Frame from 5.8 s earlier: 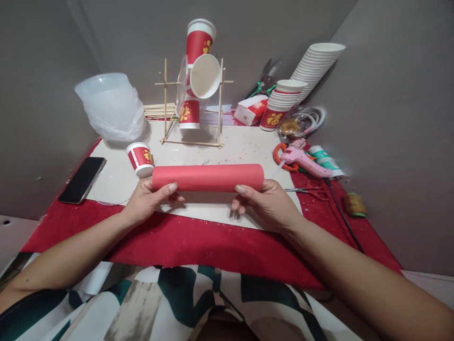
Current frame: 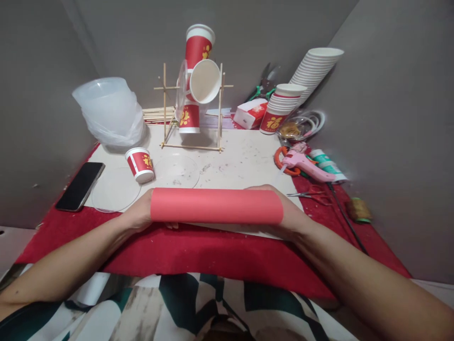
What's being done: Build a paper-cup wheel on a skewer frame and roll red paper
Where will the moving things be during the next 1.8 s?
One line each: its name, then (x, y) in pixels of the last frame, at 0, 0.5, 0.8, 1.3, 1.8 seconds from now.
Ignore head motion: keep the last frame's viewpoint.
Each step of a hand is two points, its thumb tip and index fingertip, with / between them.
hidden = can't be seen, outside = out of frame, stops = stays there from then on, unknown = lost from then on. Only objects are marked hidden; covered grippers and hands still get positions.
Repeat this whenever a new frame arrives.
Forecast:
left hand: (176, 217)/(176, 223) (175, 217)/(175, 226) (180, 214)/(176, 223) (179, 207)/(183, 195) (181, 203)/(183, 194)
right hand: (245, 215)/(241, 211) (244, 214)/(245, 211) (246, 213)/(244, 211) (246, 213)/(235, 209) (244, 215)/(232, 209)

